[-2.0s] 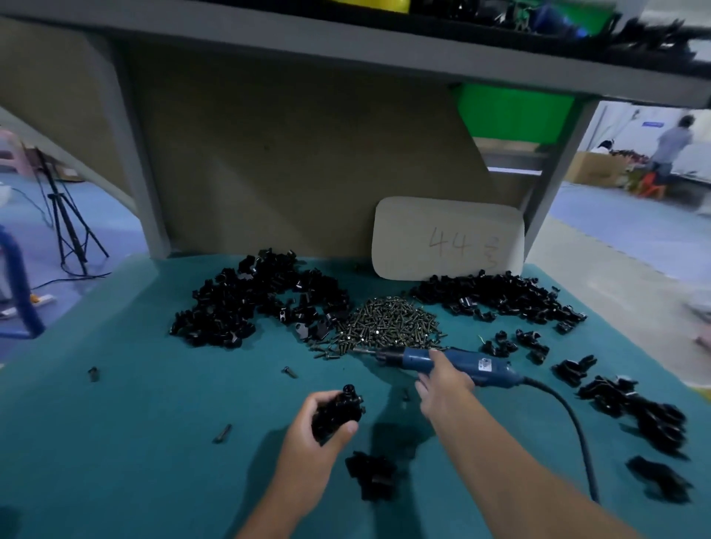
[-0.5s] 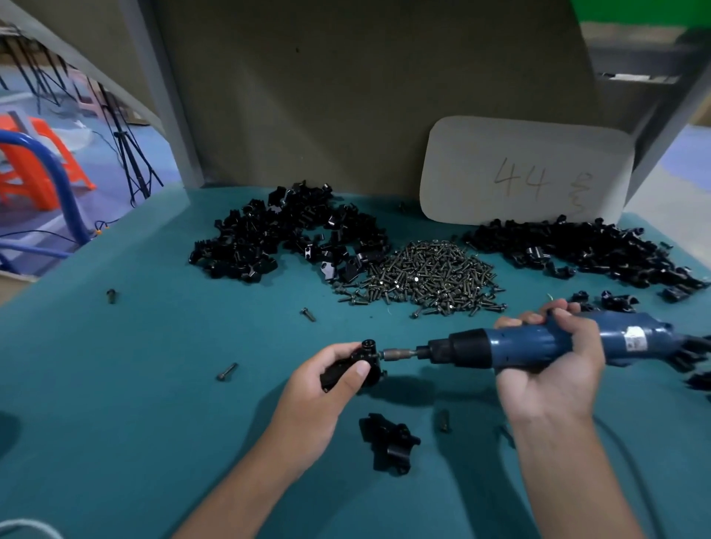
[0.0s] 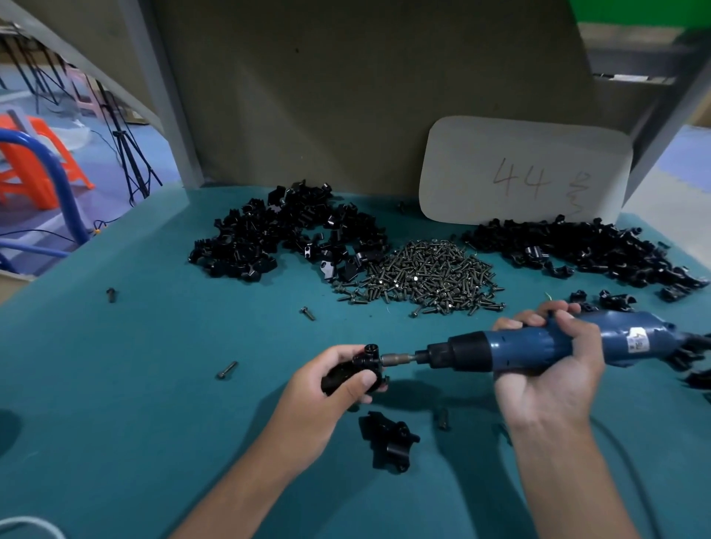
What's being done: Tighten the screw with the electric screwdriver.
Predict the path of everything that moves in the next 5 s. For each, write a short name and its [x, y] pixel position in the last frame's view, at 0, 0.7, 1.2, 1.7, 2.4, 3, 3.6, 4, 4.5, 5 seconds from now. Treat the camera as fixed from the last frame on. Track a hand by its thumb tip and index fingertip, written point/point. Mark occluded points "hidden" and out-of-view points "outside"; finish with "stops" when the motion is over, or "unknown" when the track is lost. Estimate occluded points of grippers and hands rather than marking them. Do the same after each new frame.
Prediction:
blue electric screwdriver: [539, 346] [533, 350] [531, 351] [528, 352] [551, 348] [538, 348] [547, 349] [543, 349] [537, 350] [514, 345]
black plastic clamp assembly: [354, 370] [355, 374] [355, 374] [355, 373] [347, 361] [346, 363] [349, 369] [348, 367] [346, 367] [369, 408]
left hand: [372, 376]/[370, 355] [379, 390]/[368, 362] [382, 390]/[370, 361] [384, 390]/[372, 356] [368, 374]/[366, 354] [371, 368]/[370, 358] [367, 376]/[376, 366] [366, 378]/[371, 360] [373, 373]/[373, 354] [329, 347]/[360, 365]
right hand: [541, 311]/[562, 306] [547, 311]/[553, 317] [543, 312]/[551, 319] [543, 313]/[547, 318] [566, 310]/[577, 309] [553, 306]/[564, 306] [566, 307]/[573, 309] [559, 307]/[569, 310] [554, 307]/[563, 310] [510, 307]/[527, 302]

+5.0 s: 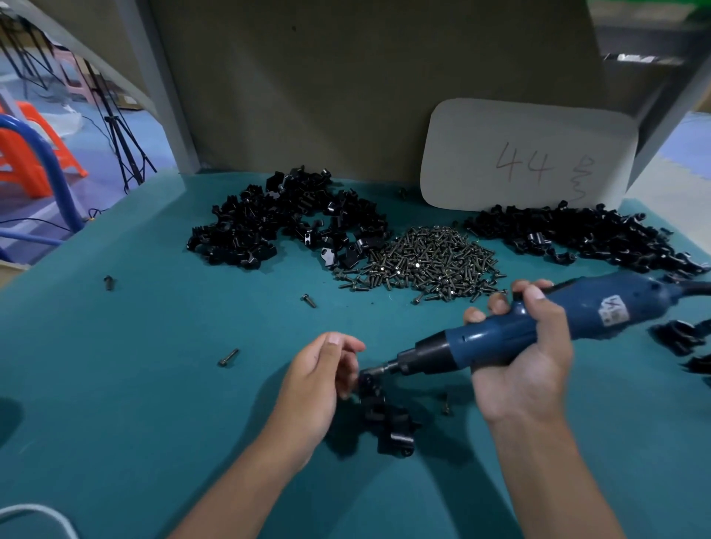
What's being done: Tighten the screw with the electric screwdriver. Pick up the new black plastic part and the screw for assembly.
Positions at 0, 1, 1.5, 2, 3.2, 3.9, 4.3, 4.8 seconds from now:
blue electric screwdriver: [520, 330] [491, 338] [485, 357] stops
black plastic clamp assembly: [372, 395] [372, 395] [459, 425] hidden hidden hidden hidden hidden
black plastic clamp body: [393, 430] [330, 445] [443, 438] hidden hidden [385, 369] [377, 367] [366, 357]
small black plastic clamp cap: hidden hidden hidden hidden hidden [548, 228] [474, 336] [431, 345]
left hand: [331, 334]/[363, 351] [368, 470]/[339, 409] [483, 448]/[471, 375] unknown
right hand: [516, 292]/[533, 287] [509, 311]/[501, 323] [446, 392]/[427, 393] unknown

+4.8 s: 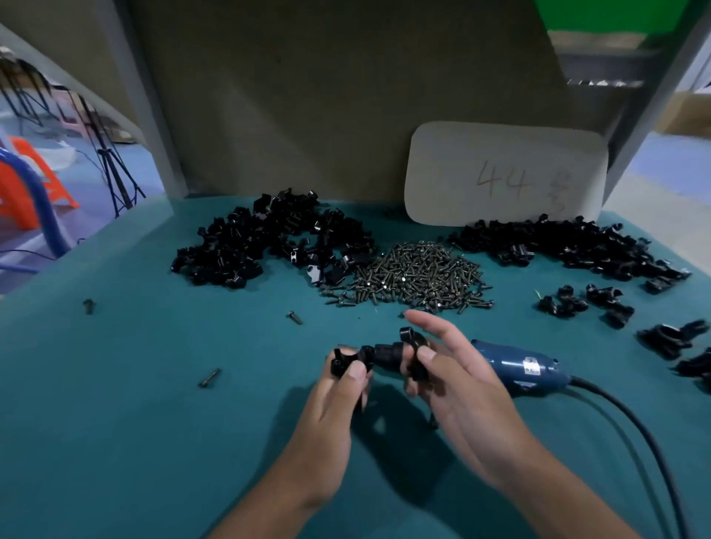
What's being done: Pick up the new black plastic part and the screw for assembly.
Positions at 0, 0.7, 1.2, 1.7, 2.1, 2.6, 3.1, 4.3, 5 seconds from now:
black plastic clamp body: [349, 369] [373, 356] [378, 368] [363, 367] [365, 363] [361, 362] [366, 371] [369, 368] [367, 374]
small black plastic clamp cap: [414, 352] [425, 365] [422, 370] [423, 356] [400, 359] [410, 349] [391, 362] stops
left hand: [361, 370]/[377, 380] [374, 361]/[376, 341] [388, 366]/[395, 347] [384, 361]/[382, 347] [376, 362]/[386, 347] [373, 361]/[378, 344] [382, 362]/[387, 352] [383, 368]/[383, 351] [390, 370]/[394, 348]
right hand: [414, 346]/[404, 316] [427, 357]/[397, 338] [423, 365]/[388, 350] [432, 354]/[403, 342] [400, 379]/[398, 342] [402, 391]/[406, 324] [391, 384]/[388, 378] [395, 377]/[397, 345] [398, 382]/[397, 358]

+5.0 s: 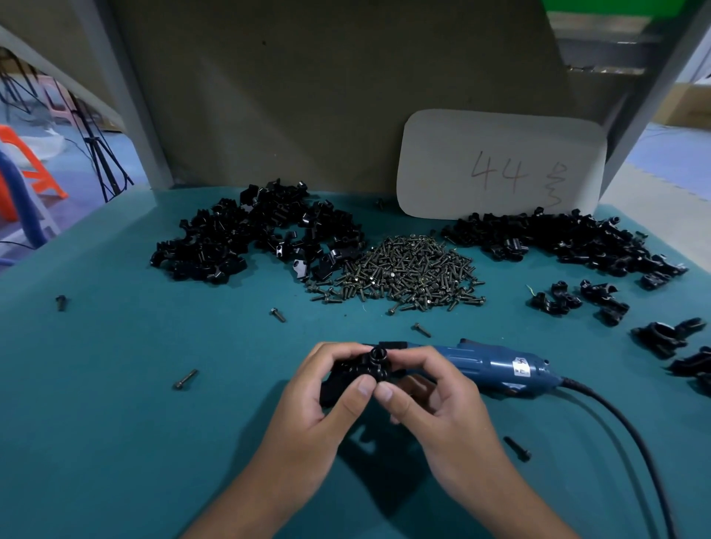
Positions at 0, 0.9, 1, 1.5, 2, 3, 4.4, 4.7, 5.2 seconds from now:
black plastic clamp body: [345, 379] [347, 381] [347, 381] [349, 382] [343, 374] [347, 378] [364, 390] [361, 387] [367, 392]
small black plastic clamp cap: [377, 365] [381, 368] [381, 368] [381, 369] [369, 364] [376, 368] [392, 382] [389, 379] [395, 385]
dark metal screw: [421, 330] [421, 330] [421, 330] [421, 330] [419, 326] [384, 370] hidden [400, 381] [380, 363]
left hand: [370, 375]/[375, 351] [377, 377]/[377, 347] [375, 378]/[377, 350] [376, 382]/[380, 356] [361, 378]/[366, 350] [368, 379]/[373, 357] [389, 391]/[390, 363] [385, 389]/[387, 361] [396, 397]/[394, 370]
right hand: [377, 388]/[378, 362] [375, 398]/[386, 370] [377, 399]/[386, 368] [376, 403]/[384, 367] [408, 319]/[413, 313] [399, 381]/[394, 362] [403, 381]/[416, 415] [407, 392]/[423, 406] [411, 375]/[418, 420]

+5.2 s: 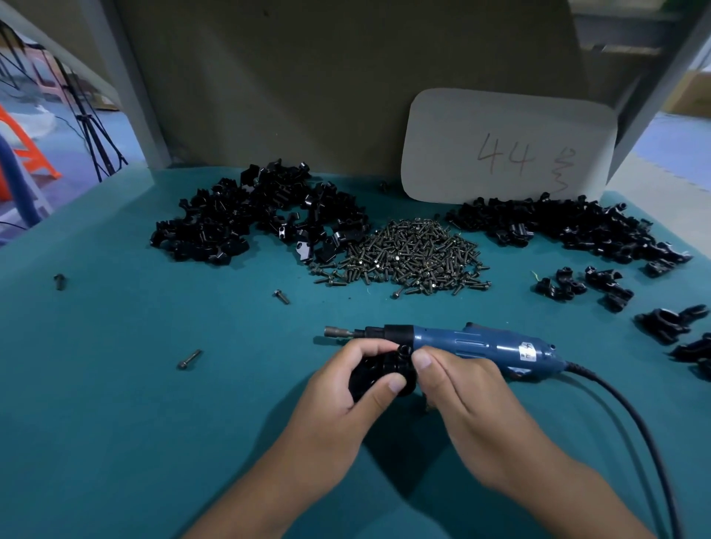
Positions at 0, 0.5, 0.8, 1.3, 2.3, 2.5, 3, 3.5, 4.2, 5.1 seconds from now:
black plastic clamp body: [375, 373] [355, 351] [351, 345] [357, 352] [373, 369] [373, 369] [372, 376] [376, 376] [375, 372] [367, 363]
small black plastic clamp cap: [403, 367] [380, 342] [374, 336] [382, 347] [398, 361] [399, 363] [401, 374] [405, 373] [401, 365] [394, 357]
dark metal screw: [390, 345] [371, 327] [364, 317] [372, 326] [394, 346] [394, 347] [394, 351] [399, 353] [396, 347] [386, 337]
dark metal screw: [397, 293] [394, 288] [398, 272] [409, 356] hidden hidden hidden hidden hidden [411, 371]
left hand: [405, 379]/[402, 352] [390, 360]/[394, 340] [372, 351]/[388, 335] [380, 354]/[395, 333] [396, 385]/[406, 351] [397, 384]/[408, 350] [394, 387]/[409, 371] [404, 385]/[411, 360] [396, 389]/[401, 354] [394, 376]/[396, 348]
right hand: [421, 356]/[426, 401] [395, 293]/[393, 290] [403, 278]/[397, 270] [418, 364]/[414, 349] [411, 366]/[425, 385] [409, 363]/[438, 394] [411, 387]/[436, 406] [417, 383]/[440, 403] [411, 380]/[425, 392] [410, 375]/[416, 376]

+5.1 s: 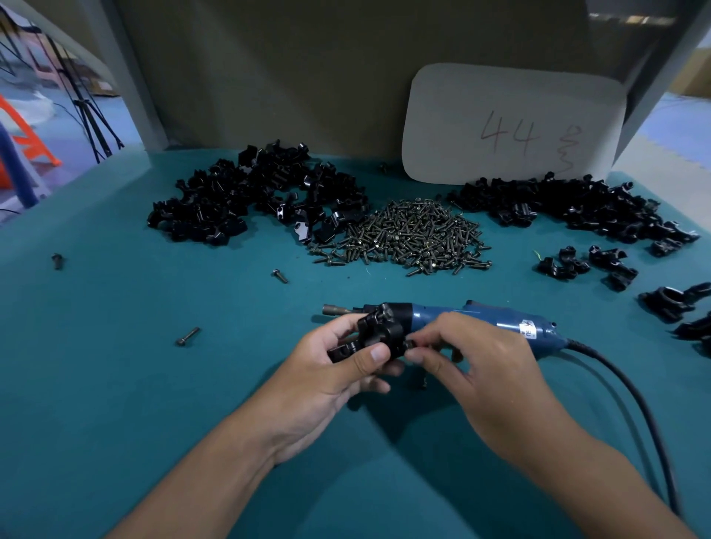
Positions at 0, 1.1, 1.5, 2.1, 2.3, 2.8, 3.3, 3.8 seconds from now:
blue electric screwdriver: [451, 323] [451, 323] [451, 323] [451, 323] [451, 323] [451, 323] [451, 323] [444, 299]
black plastic clamp body: [364, 337] [369, 348] [370, 348] [368, 347] [369, 349] [367, 342] [332, 317] [295, 318]
small black plastic clamp cap: [391, 331] [399, 344] [401, 345] [398, 343] [398, 346] [393, 337] [349, 305] [315, 301]
dark metal screw: [384, 312] [392, 324] [393, 324] [390, 323] [393, 328] [386, 318] hidden hidden
left hand: [391, 349]/[394, 323] [396, 361]/[412, 346] [397, 362]/[412, 340] [395, 360]/[410, 345] [395, 362]/[408, 346] [397, 357]/[395, 327] [359, 321]/[340, 292] [341, 312]/[308, 268]
right hand: [407, 348]/[413, 349] [412, 333]/[433, 365] [411, 349]/[430, 372] [413, 350]/[431, 367] [407, 352]/[435, 375] [423, 339]/[427, 374] [479, 317]/[465, 355] [433, 273]/[455, 308]

